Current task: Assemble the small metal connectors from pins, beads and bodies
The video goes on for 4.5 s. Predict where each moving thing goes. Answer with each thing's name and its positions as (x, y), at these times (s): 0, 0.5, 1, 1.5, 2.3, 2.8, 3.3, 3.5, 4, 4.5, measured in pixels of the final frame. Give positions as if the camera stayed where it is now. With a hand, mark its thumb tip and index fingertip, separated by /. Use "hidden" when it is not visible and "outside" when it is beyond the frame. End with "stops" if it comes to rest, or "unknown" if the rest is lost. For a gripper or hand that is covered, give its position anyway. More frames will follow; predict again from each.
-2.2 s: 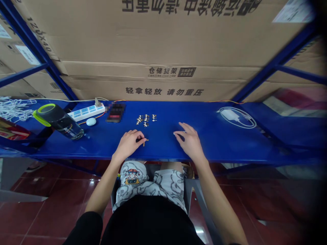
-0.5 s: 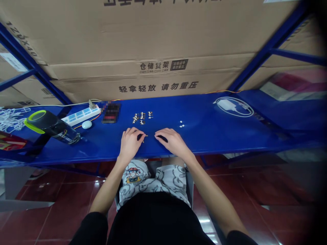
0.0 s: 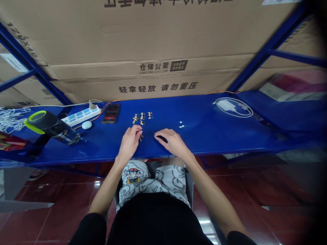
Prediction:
brass pin: (150, 137) (155, 137) stops
left hand: (141, 131)/(143, 130) (154, 136)/(152, 131) (155, 136)/(154, 134) (156, 137)/(156, 135) (156, 137)/(157, 136) (156, 137)/(156, 137) (158, 139)/(158, 139) (157, 138)/(157, 137) stops
right hand: (157, 137)/(153, 137) (158, 140)/(156, 138) (158, 140)/(158, 139) (158, 138)/(159, 136) (159, 138)/(159, 136) (159, 137)/(158, 135) (159, 137)/(158, 137) (159, 136)/(159, 135) (160, 135)/(159, 133) (158, 137)/(159, 136)

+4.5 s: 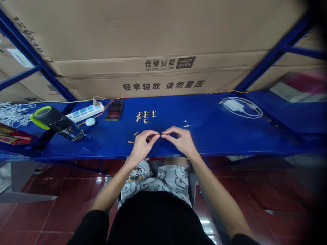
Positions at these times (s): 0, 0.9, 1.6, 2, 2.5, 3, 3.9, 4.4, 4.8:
small white bead: (161, 135) hidden (159, 135) (156, 139) stops
left hand: (160, 136)/(160, 136) (160, 137)/(160, 138) (157, 136)/(160, 135) (151, 137)/(158, 134) (143, 138)/(154, 132) (145, 138)/(155, 131) (145, 138)/(154, 131) (145, 138)/(155, 131) (138, 130)/(141, 127)
right hand: (163, 136)/(164, 135) (163, 138)/(156, 137) (162, 136)/(160, 137) (160, 138)/(158, 139) (164, 135)/(159, 130) (164, 135)/(159, 130) (164, 135)/(160, 130) (164, 135)/(159, 130) (188, 129)/(186, 123)

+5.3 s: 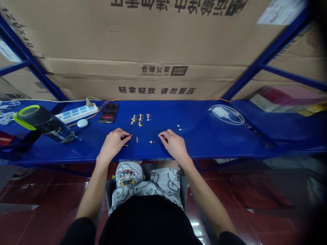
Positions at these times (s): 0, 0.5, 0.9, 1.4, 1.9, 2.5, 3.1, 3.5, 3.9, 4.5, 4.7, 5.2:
brass pin: (130, 135) (148, 136) (153, 137) (154, 137) (154, 138) (153, 138) (153, 139) (153, 140) (153, 142) (153, 137) (152, 139) (152, 139)
left hand: (130, 137)/(131, 136) (146, 136)/(147, 135) (151, 139)/(152, 135) (151, 139)/(153, 137) (151, 140)/(154, 139) (152, 141)/(154, 140) (153, 141)/(154, 140) (153, 142)/(154, 141) (152, 142)/(154, 142) (145, 138)/(149, 137) stops
right hand: (163, 135)/(161, 136) (157, 139)/(156, 141) (156, 140)/(155, 139) (158, 138)/(157, 135) (156, 141)/(156, 139) (155, 142)/(151, 141) (157, 140)/(152, 138) (156, 140)/(154, 141) (155, 141)/(152, 143) (157, 136)/(155, 138) (156, 137)/(153, 139) (156, 136)/(151, 136)

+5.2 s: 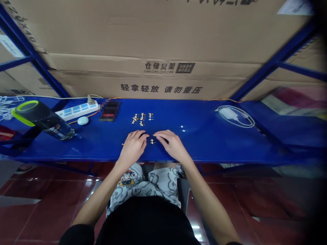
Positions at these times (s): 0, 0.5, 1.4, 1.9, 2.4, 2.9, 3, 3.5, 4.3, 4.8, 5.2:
brass pin: hidden hidden hidden hidden hidden hidden hidden (137, 139) (150, 136) (153, 139) (153, 139)
left hand: (144, 139)/(149, 136) (145, 138)/(149, 134) (145, 138)/(149, 134) (145, 138)/(150, 134) (145, 138)/(149, 134) (145, 138)/(149, 134) (145, 138)/(149, 134) (128, 139)/(130, 137) (150, 138)/(150, 138) (153, 141)/(154, 139) (154, 141)/(155, 138)
right hand: (157, 136)/(152, 136) (163, 137)/(157, 131) (162, 137)/(157, 131) (161, 136)/(156, 131) (161, 136)/(156, 131) (177, 130)/(174, 123) (183, 131)/(182, 125) (180, 130)/(178, 130) (161, 137)/(158, 136) (157, 142)/(153, 141) (157, 142)/(154, 142)

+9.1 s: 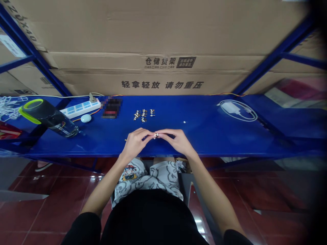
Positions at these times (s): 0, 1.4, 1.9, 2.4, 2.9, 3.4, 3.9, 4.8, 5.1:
left hand: (156, 136)/(155, 136) (147, 134)/(153, 133) (147, 135)/(153, 133) (147, 134)/(152, 130) stops
right hand: (160, 134)/(155, 133) (160, 131)/(156, 133) (160, 131)/(156, 132) (162, 130)/(156, 129) (164, 131)/(160, 124) stops

